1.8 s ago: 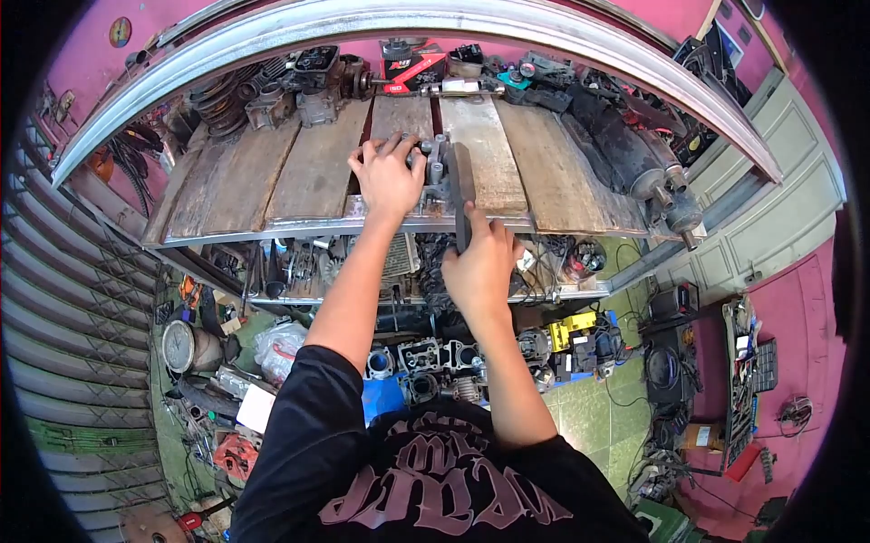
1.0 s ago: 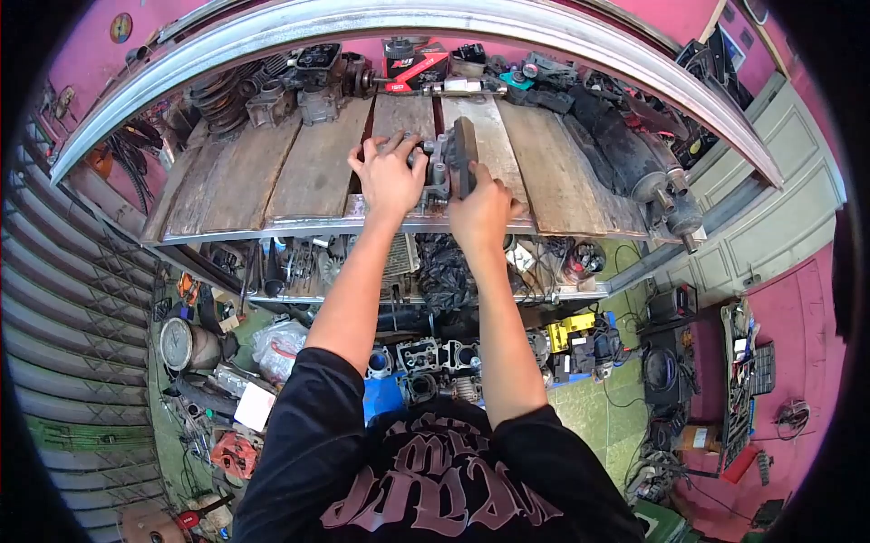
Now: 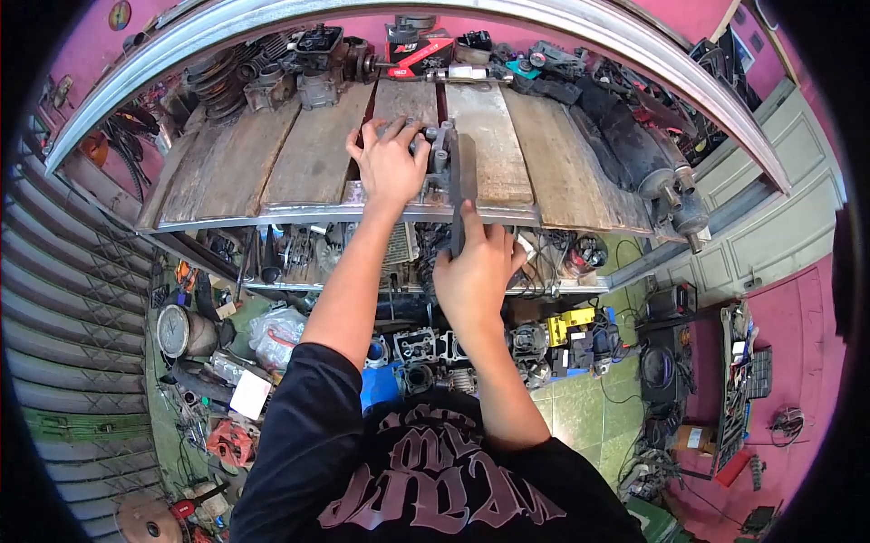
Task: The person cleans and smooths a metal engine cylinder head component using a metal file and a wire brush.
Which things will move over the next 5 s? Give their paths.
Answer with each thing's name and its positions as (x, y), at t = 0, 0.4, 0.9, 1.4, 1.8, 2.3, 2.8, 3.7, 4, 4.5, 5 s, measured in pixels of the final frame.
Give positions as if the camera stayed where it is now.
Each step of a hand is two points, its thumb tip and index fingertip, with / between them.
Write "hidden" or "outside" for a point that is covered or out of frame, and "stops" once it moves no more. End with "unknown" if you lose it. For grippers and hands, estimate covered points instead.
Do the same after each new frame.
wooden-handled wire brush: (464, 190) (467, 157) (467, 144) (490, 207) (498, 213) (507, 213) (479, 185) (473, 142) (473, 163) (471, 137) (475, 144)
left hand: (421, 140)/(417, 127) (422, 140)/(418, 127) (419, 139)/(416, 126) (438, 142)/(414, 123) (451, 157)/(407, 151) (412, 167)/(421, 129) (418, 143)/(421, 130) stops
right hand: (450, 251)/(470, 205) (455, 208)/(477, 167) (457, 188)/(475, 152) (489, 269)/(502, 224) (498, 275)/(514, 229) (506, 278)/(524, 231) (473, 230)/(482, 199) (477, 181)/(479, 162) (480, 214)/(478, 182) (471, 174)/(473, 153) (475, 183)/(476, 166)

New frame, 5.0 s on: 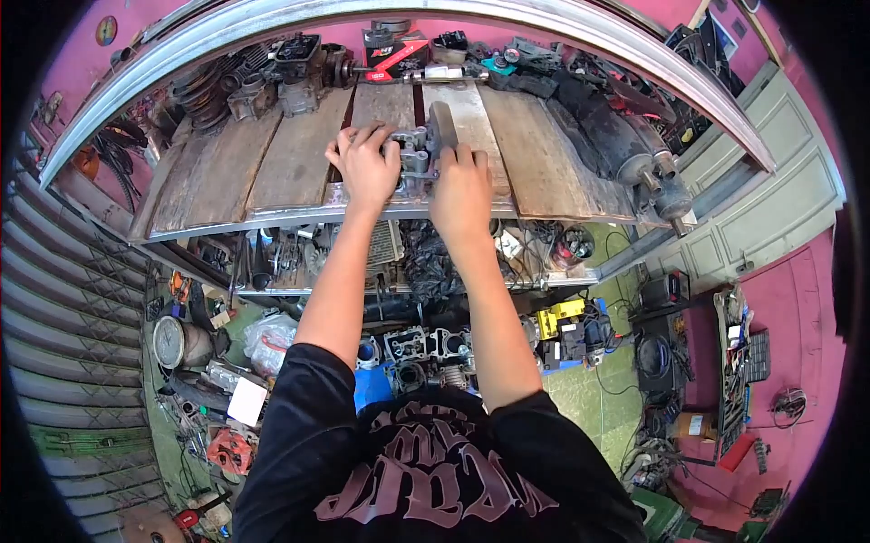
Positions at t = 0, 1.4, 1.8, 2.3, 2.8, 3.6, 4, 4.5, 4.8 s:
wooden-handled wire brush: (446, 140) (437, 133) (443, 166) (445, 181) (441, 170) (464, 192) (495, 211) (488, 206) (464, 200)
left hand: (391, 143)/(391, 131) (389, 144)/(389, 132) (389, 143)/(391, 131) (390, 143)/(391, 131) (389, 142)/(390, 131) (396, 144)/(392, 130) (435, 149)/(374, 140) (390, 162)/(382, 122) (382, 164)/(390, 125)
right hand: (447, 177)/(448, 161) (438, 172)/(437, 155) (443, 214)/(446, 185) (444, 230)/(446, 197) (436, 219)/(440, 188) (471, 252)/(477, 207) (501, 265)/(511, 223) (497, 265)/(505, 221) (475, 263)/(481, 214)

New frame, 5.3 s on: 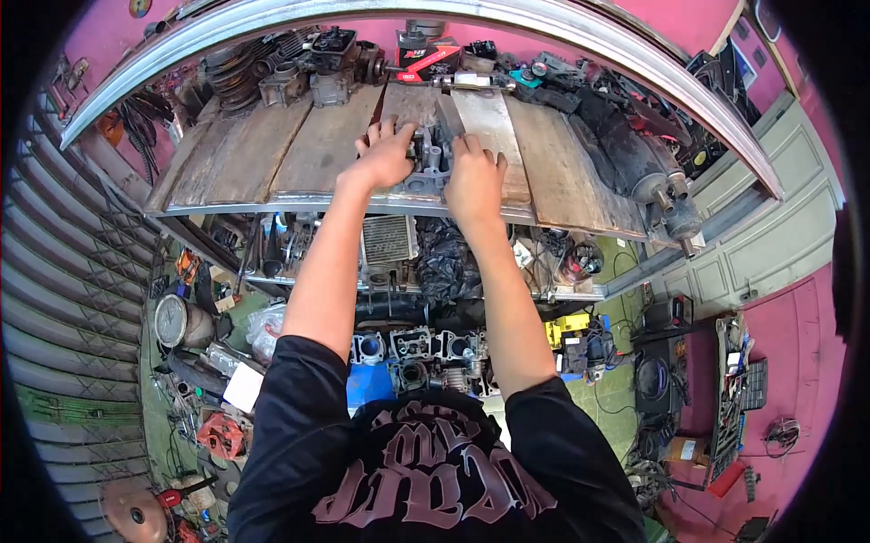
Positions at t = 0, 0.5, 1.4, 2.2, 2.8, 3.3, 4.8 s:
wooden-handled wire brush: (454, 130) (462, 161) (454, 128) (457, 137) (453, 129) (460, 158) (455, 153)
left hand: (403, 166)/(415, 125) (404, 163)/(402, 119) (411, 168)/(383, 129) stops
right hand: (462, 175)/(461, 144) (468, 204)/(466, 176) (460, 165)/(457, 148) (466, 177)/(459, 158) (458, 164)/(455, 148) (473, 208)/(469, 174) (461, 197)/(459, 171)

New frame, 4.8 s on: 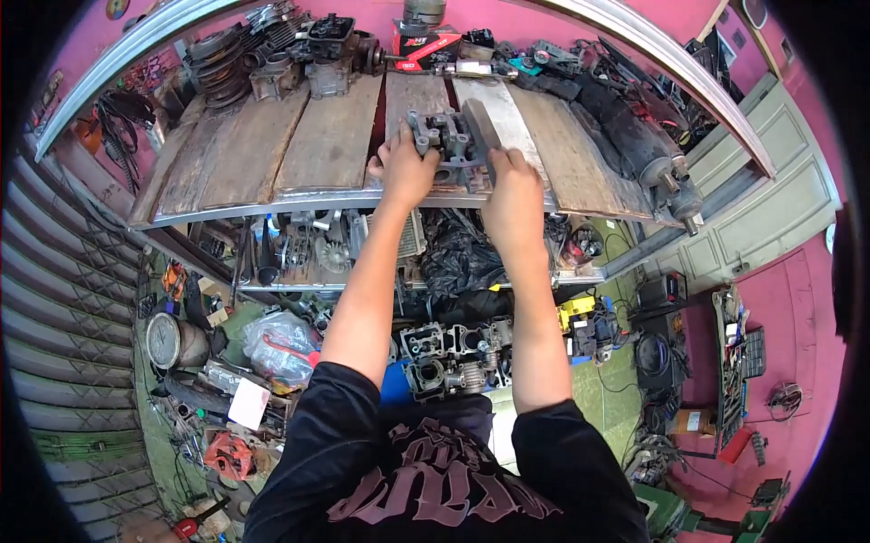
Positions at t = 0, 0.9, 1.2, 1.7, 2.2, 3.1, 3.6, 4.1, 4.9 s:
wooden-handled wire brush: (487, 140) (465, 109) (483, 152) (467, 122) (458, 110) (475, 136) (461, 107) (467, 128) (447, 106)
right hand: (495, 186)/(491, 159) (484, 149)/(476, 122) (503, 211)/(492, 175) (489, 173)/(474, 141) (474, 145)/(469, 132) (482, 179)/(478, 155) (483, 149)/(471, 124) (485, 174)/(475, 148) (473, 152)/(459, 123)

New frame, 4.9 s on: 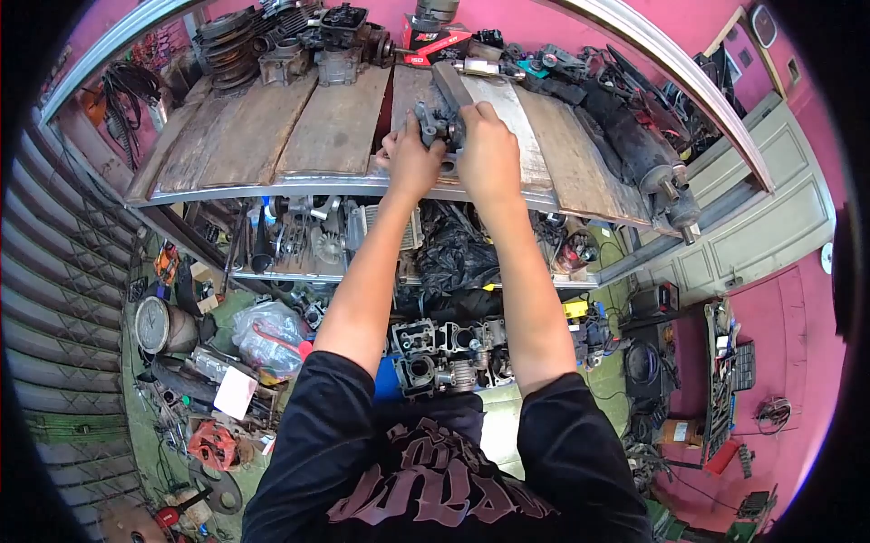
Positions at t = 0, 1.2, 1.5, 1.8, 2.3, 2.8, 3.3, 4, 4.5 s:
wooden-handled wire brush: (457, 98) (487, 141) (474, 104) (492, 149) (485, 129) (459, 96) (492, 161) (435, 119) (446, 99)
right hand: (480, 145)/(468, 115) (506, 193)/(495, 159) (485, 141)/(479, 124) (506, 206)/(499, 175) (492, 179)/(487, 159) (472, 125)/(469, 113) (511, 230)/(504, 182) (462, 164)/(448, 135) (463, 143)/(456, 121)

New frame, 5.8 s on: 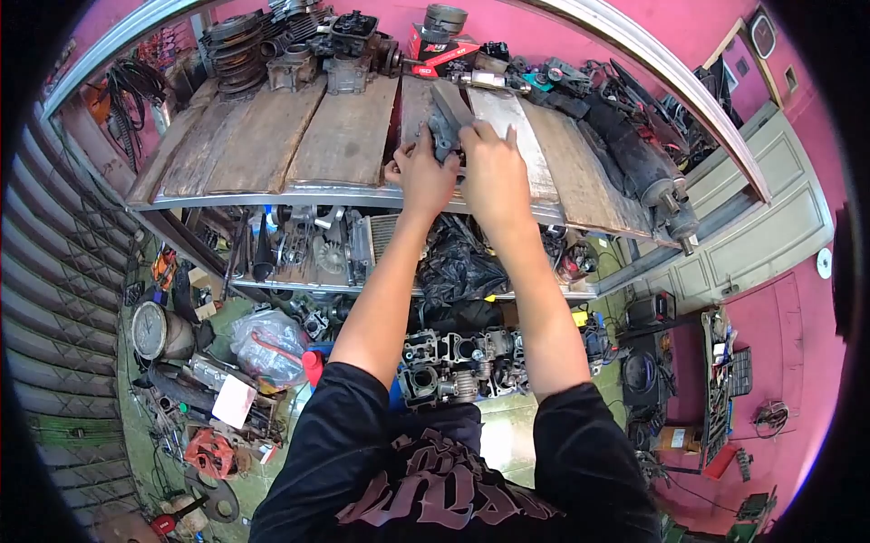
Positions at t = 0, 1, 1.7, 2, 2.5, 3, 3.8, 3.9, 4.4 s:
wooden-handled wire brush: (459, 117) (472, 160) (475, 163) (463, 115) (470, 140) (480, 152) (516, 166) (529, 168) (529, 178)
left hand: (454, 160)/(420, 126) (454, 163)/(420, 127) (453, 162)/(420, 126) (454, 159)/(420, 125) (453, 161)/(420, 126) (453, 162)/(421, 126) (453, 160)/(421, 127) (455, 159)/(421, 129) (455, 187)/(426, 173)
right hand: (478, 161)/(467, 137) (491, 211)/(482, 181) (491, 217)/(484, 190) (483, 160)/(472, 132) (493, 189)/(481, 159) (497, 209)/(485, 174) (524, 223)/(525, 183) (537, 218)/(543, 184) (533, 218)/(541, 189)

